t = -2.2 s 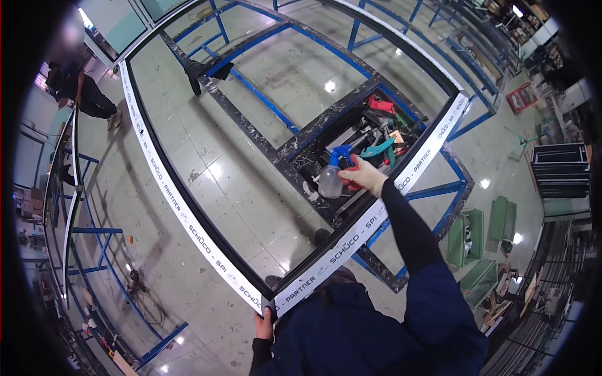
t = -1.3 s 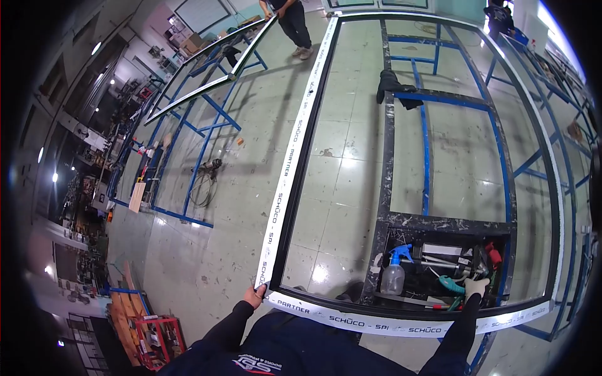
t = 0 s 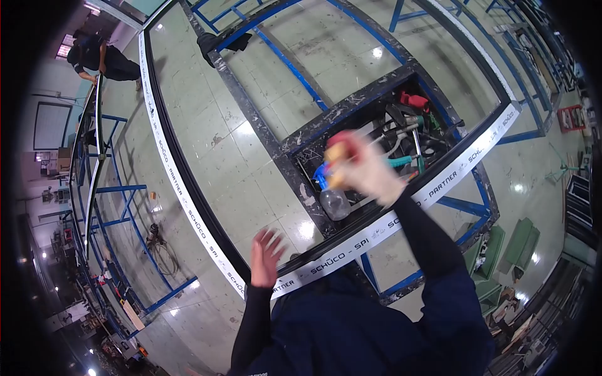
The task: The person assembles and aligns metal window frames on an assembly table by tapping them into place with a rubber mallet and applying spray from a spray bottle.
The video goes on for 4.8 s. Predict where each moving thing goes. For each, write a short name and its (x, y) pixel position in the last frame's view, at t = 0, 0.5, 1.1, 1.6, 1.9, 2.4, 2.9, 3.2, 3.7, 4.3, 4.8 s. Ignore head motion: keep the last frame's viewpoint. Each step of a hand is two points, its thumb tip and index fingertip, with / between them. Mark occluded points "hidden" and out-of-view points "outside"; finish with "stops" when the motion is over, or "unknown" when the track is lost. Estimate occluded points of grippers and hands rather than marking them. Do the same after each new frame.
yellow block: (336, 162) (278, 259) (293, 258) (295, 261) (294, 259) (287, 259) (274, 263) (260, 284) (260, 315) (260, 318) (266, 318)
green-headed rubber mallet: hidden hidden (421, 148) (409, 156) (418, 136) (408, 139) (446, 152) (322, 261) (263, 309) (265, 312) (271, 311)
teal-handled caulking gun: (400, 162) (400, 162) (400, 162) (400, 162) (386, 134) (387, 140) stops
left hand: (257, 242)/(263, 232) (284, 251)/(285, 251) (303, 256)/(301, 261) (301, 255)/(299, 260) (301, 254)/(299, 259) (293, 252)/(295, 253) (274, 254)/(281, 255) (260, 287)/(263, 276) (248, 305)/(243, 296) (249, 296)/(247, 286) (248, 295)/(248, 285)
right hand: (340, 167)/(340, 148) (411, 136)/(424, 139) (418, 131)/(423, 131) (412, 134)/(411, 137) (423, 131)/(418, 128) (404, 129)/(400, 132) (434, 149)/(435, 147) (308, 273)/(316, 265) (262, 324)/(269, 320) (262, 328)/(270, 324) (269, 328)/(277, 325)

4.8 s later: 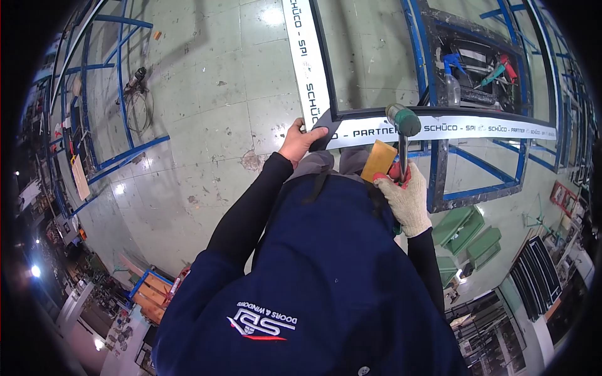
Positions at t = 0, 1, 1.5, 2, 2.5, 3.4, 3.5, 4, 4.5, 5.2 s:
yellow block: (379, 162) (345, 148) (326, 161) (328, 158) (325, 157) (389, 152) (398, 148) (400, 151) (343, 159) (320, 156)
green-headed rubber mallet: (403, 149) (359, 131) (327, 140) (356, 158) (345, 162) (399, 125) (410, 122) (411, 125) (339, 132) (346, 171)
left hand: (327, 128)/(312, 121) (313, 148)/(311, 136) (325, 165)/(330, 159) (330, 162)/(325, 151) (329, 162)/(325, 150) (318, 157)/(306, 155) (307, 152)/(300, 148) (312, 148)/(304, 139) (321, 161)/(322, 155) (323, 162)/(319, 150)
right hand: (378, 178)/(395, 176) (347, 164)/(364, 159) (339, 164)/(344, 154) (366, 175)/(366, 160) (357, 177)/(356, 160) (388, 151)/(399, 142) (397, 146)/(407, 139) (399, 150)/(409, 143) (345, 160)/(352, 146) (353, 178)/(353, 168)

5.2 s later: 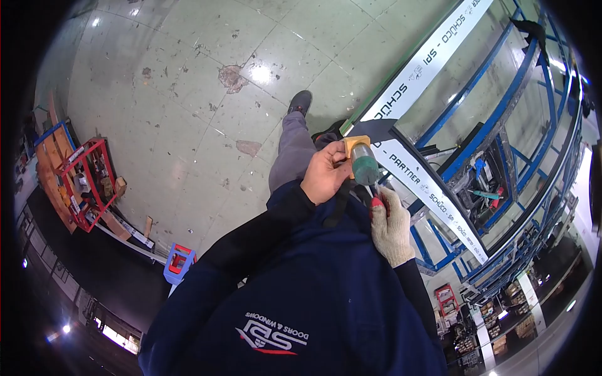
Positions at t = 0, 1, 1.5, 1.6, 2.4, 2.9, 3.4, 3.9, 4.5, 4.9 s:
yellow block: (356, 152) (393, 199) (431, 193) (432, 194) (432, 191) (433, 192) (413, 195) (352, 159) stops
green-headed rubber mallet: (371, 188) (421, 177) (457, 188) (457, 188) (456, 185) (457, 186) (445, 182) (395, 182) (374, 176) (389, 201)
left hand: (355, 161)/(358, 146) (371, 185)/(368, 171) (355, 136)/(346, 116) (353, 137)/(344, 117) (359, 138)/(348, 112) (385, 135)/(363, 99) (368, 158)/(357, 137) (357, 164)/(352, 155) (360, 162)/(360, 147) (360, 162)/(362, 146)
right hand: (374, 201)/(378, 190) (400, 196)/(410, 191) (446, 188)/(444, 191) (446, 188)/(444, 191) (443, 187)/(442, 191) (443, 188)/(443, 193) (420, 192)/(428, 189) (387, 195)/(392, 189) (373, 192)/(376, 190) (378, 202)/(382, 197)

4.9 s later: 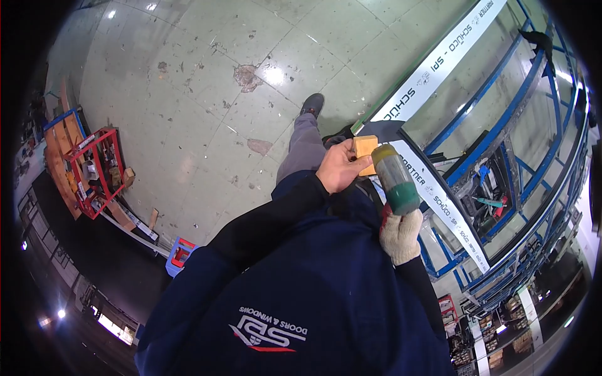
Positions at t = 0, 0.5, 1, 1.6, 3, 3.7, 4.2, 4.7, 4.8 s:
yellow block: (365, 154) (390, 190) (425, 187) (409, 184) (355, 122) (348, 125) (349, 129) (394, 220) (399, 223)
green-headed rubber mallet: (395, 196) (419, 172) (453, 184) (438, 173) (386, 152) (385, 163) (404, 168) (431, 210) (434, 218)
left hand: (369, 159)/(372, 145) (387, 197)/(389, 185) (379, 137)/(364, 109) (361, 137)/(355, 113) (356, 127)/(355, 121) (350, 129)/(349, 122) (349, 140)/(348, 130) (358, 136)/(348, 124) (361, 131)/(355, 121)
right hand: (385, 196)/(388, 192) (398, 186)/(408, 184) (436, 181)/(438, 185) (418, 176)/(424, 179) (385, 172)/(385, 172) (388, 181)/(390, 177) (399, 189)/(399, 185) (408, 221)/(417, 222) (413, 225)/(419, 228)

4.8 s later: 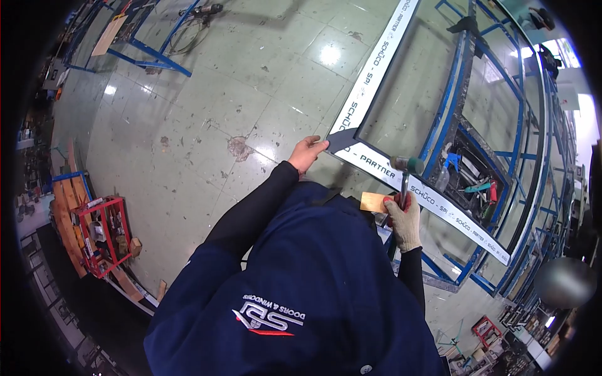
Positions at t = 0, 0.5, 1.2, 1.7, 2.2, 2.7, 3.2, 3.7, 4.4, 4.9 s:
yellow block: (375, 202) (382, 210) (331, 157) (326, 155) (328, 155) (338, 171) (362, 185) (319, 142) (313, 139) (314, 139)
green-headed rubber mallet: (404, 186) (409, 198) (351, 142) (346, 163) (348, 159) (365, 159) (388, 169) (355, 136) (338, 151) (343, 149)
left hand: (324, 142)/(321, 141) (325, 147)/(326, 143) (330, 163)/(334, 161) (329, 160)/(331, 158) (328, 158)/(331, 156) (337, 172)/(345, 171) (330, 145)/(325, 140) (316, 145)/(316, 143) (312, 137)/(310, 136) (311, 137)/(309, 137)
right hand: (387, 199)/(396, 202) (392, 210)/(400, 213) (351, 158)/(357, 160) (347, 176)/(353, 176) (348, 171)/(352, 172) (350, 172)/(362, 171) (367, 184)/(379, 185) (350, 152)/(355, 156) (341, 166)/(344, 166) (344, 165)/(345, 168)

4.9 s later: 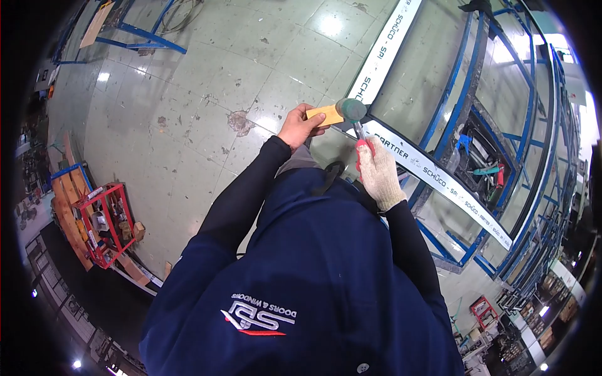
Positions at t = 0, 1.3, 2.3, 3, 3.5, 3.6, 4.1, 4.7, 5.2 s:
yellow block: (325, 116) (348, 132) (345, 133) (330, 112) (329, 113) (329, 113) (339, 112) (342, 114) (358, 132)
green-headed rubber mallet: (358, 129) (373, 120) (368, 146) (359, 130) (357, 127) (359, 129) (359, 133) (360, 137) (392, 141)
left hand: (322, 113)/(319, 113) (343, 137)/(346, 137) (346, 137)/(346, 133) (327, 115)/(329, 115) (327, 116)/(329, 118) (327, 115)/(328, 117) (336, 109)/(337, 110) (340, 103)/(338, 104) (349, 123)/(350, 125)
right hand: (360, 147)/(360, 149) (365, 134)/(371, 135) (367, 158)/(371, 161) (359, 146)/(364, 146) (357, 144)/(361, 145) (357, 144)/(361, 146) (358, 148)/(362, 149) (359, 152)/(363, 154) (369, 153)/(380, 154)

